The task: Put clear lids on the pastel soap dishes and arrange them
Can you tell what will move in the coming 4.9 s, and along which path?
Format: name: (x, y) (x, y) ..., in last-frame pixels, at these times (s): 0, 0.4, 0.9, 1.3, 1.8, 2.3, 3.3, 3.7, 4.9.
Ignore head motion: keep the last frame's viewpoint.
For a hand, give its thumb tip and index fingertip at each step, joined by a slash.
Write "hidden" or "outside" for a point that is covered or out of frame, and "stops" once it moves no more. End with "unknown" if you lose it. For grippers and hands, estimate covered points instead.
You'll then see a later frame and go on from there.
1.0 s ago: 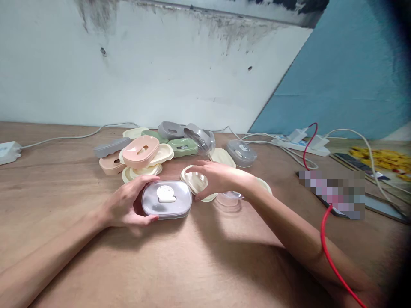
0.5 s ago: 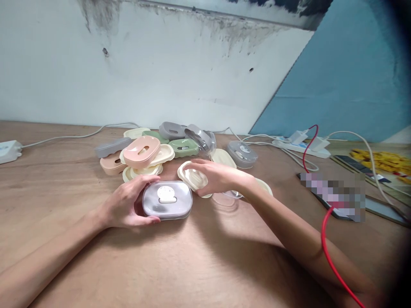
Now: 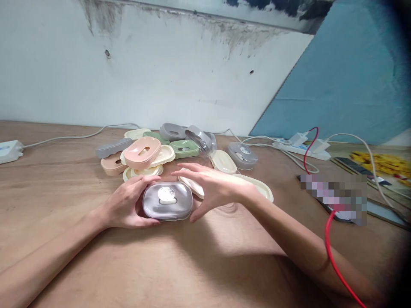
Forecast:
gray soap dish with clear lid: (168, 201) (162, 206) (205, 140) (230, 140) (227, 147) (222, 146) (220, 151) stops
cream soap dish base: (191, 186) (191, 186) (191, 186) (191, 186) (191, 186) (191, 186) (185, 187) (170, 200) (170, 199)
green slotted soap dish: (184, 149) (184, 149) (184, 149) (184, 149) (184, 149) (184, 149) (184, 149) (184, 149) (187, 159)
left hand: (157, 219)/(160, 179) (156, 222)/(161, 178) (144, 190)/(147, 166) (149, 186)/(151, 168) (150, 187)/(152, 169) (150, 186)/(152, 169) (154, 192)/(156, 175) (161, 211)/(166, 196) (161, 209)/(167, 194)
right hand: (192, 217)/(170, 175) (172, 226)/(154, 188) (206, 156)/(205, 124) (226, 147)/(236, 134) (225, 157)/(222, 142) (214, 154)/(221, 140) (192, 207)/(186, 181) (178, 181)/(181, 171) (195, 170)/(186, 163)

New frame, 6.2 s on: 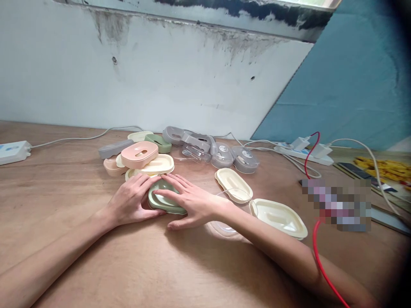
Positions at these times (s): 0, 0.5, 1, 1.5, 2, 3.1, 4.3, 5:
clear lid with sticker: hidden hidden (195, 152) (196, 160) (183, 174) (170, 193) (167, 192) (166, 192)
left hand: (163, 209)/(164, 178) (164, 210)/(163, 178) (164, 210)/(163, 177) (162, 218)/(163, 185) (165, 215)/(163, 183) stops
right hand: (170, 228)/(154, 193) (203, 158)/(205, 152) (201, 158)/(191, 156) (201, 158)/(192, 152) (193, 167)/(183, 151) (184, 214)/(163, 188) (171, 216)/(157, 187) (170, 213)/(157, 186)

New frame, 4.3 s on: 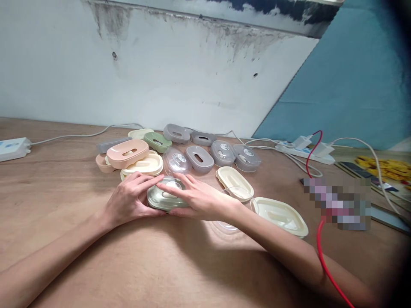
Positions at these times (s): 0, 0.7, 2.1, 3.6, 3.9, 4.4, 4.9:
green slotted soap dish: (167, 196) (165, 197) (178, 160) (203, 150) stops
clear lid with sticker: (168, 190) (167, 190) (178, 153) (204, 146) stops
left hand: (163, 211)/(164, 175) (165, 210)/(163, 176) (155, 200)/(152, 167) (154, 187)/(157, 181) (156, 188)/(158, 178) (155, 187)/(153, 167) (156, 187)/(155, 167)
right hand: (172, 214)/(157, 185) (170, 211)/(157, 184) (187, 174)/(188, 145) (207, 158)/(201, 146) (207, 163)/(199, 151) (210, 157)/(211, 150) (226, 185)/(227, 172)

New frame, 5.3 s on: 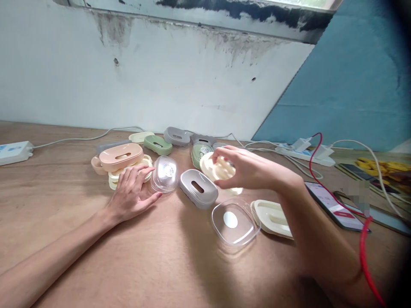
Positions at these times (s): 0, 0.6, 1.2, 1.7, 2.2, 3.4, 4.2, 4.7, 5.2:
cream soap dish base: (218, 169) (170, 213) (172, 206) (169, 219) hidden hidden hidden hidden hidden
gray slotted soap dish: (198, 188) (195, 185) (191, 182) (172, 204) (172, 206) (176, 206) (174, 195) stops
clear lid with sticker: (165, 174) (165, 174) (165, 174) (165, 174) (165, 174) (170, 167) (180, 165) (177, 189) (174, 190)
left hand: (159, 191)/(156, 169) (160, 245)/(166, 199) (163, 220)/(160, 196) (164, 225)/(166, 186) (163, 222)/(171, 192) (168, 221)/(170, 189) (166, 212)/(160, 175) stops
right hand: (217, 183)/(212, 164) (171, 217)/(173, 196) (191, 203)/(180, 170) (179, 224)/(161, 188) (178, 226)/(162, 195) (174, 188)/(166, 174) (194, 165)/(187, 154) (184, 210)/(172, 177) (179, 210)/(169, 176)

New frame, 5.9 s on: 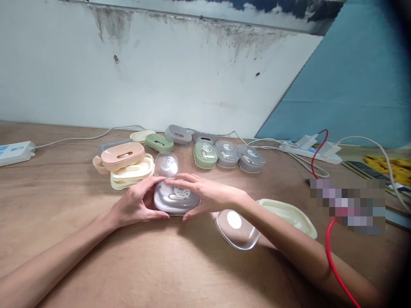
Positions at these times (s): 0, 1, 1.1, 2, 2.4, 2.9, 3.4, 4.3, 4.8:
gray slotted soap dish: (176, 198) (190, 154) (196, 150) (184, 156) stops
clear lid with sticker: (177, 193) (190, 147) (198, 144) (185, 152) stops
cream soap dish base: (134, 171) (134, 171) (134, 171) (134, 171) (134, 171) (134, 169) (154, 187) (173, 211) (173, 210)
clear lid with sticker: (166, 165) (166, 165) (166, 165) (165, 176) (167, 182) (173, 188) (170, 177) stops
left hand: (167, 216)/(168, 179) (153, 182)/(156, 170) (158, 190)/(161, 178) (160, 198)/(168, 186) (164, 199)/(170, 186) (141, 178)/(141, 169) (154, 196)/(166, 192) (165, 225)/(177, 208) (165, 223)/(181, 209)
right hand: (186, 221)/(164, 182) (195, 165)/(204, 142) (199, 158)/(212, 141) (194, 177)/(187, 170) (185, 193)/(176, 172) (179, 216)/(167, 181) (170, 219)/(163, 168) (223, 179)/(213, 166) (258, 197)/(250, 177)

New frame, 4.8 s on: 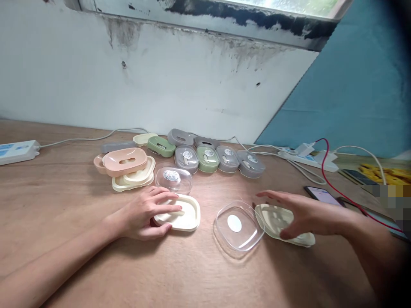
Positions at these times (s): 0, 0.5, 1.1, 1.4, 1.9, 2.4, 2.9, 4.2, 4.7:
pink slotted soap dish: (125, 161) (125, 161) (125, 160) (152, 172) (181, 210) (178, 211) (183, 222) (174, 203) (175, 203)
clear lid with sticker: (173, 181) (173, 181) (173, 181) (173, 181) (173, 181) (173, 181) (176, 180) (177, 196) (179, 197)
cream soap dish base: (283, 223) (238, 184) (217, 188) (221, 184) stops
left hand: (168, 225)/(184, 211) (172, 227)/(184, 208) (132, 167)/(120, 150) (154, 186)/(143, 159) (173, 228)/(181, 189) (163, 224)/(178, 199) (168, 241)/(175, 215) (167, 218)/(167, 184) (168, 213)/(170, 184)
right hand: (259, 202)/(250, 182) (236, 198)/(226, 171) (213, 201)/(207, 180) (213, 203)/(200, 169) (197, 227)/(190, 204) (190, 233)/(183, 203) (179, 198)/(172, 173) (190, 212)/(172, 186) (190, 217)/(170, 185)

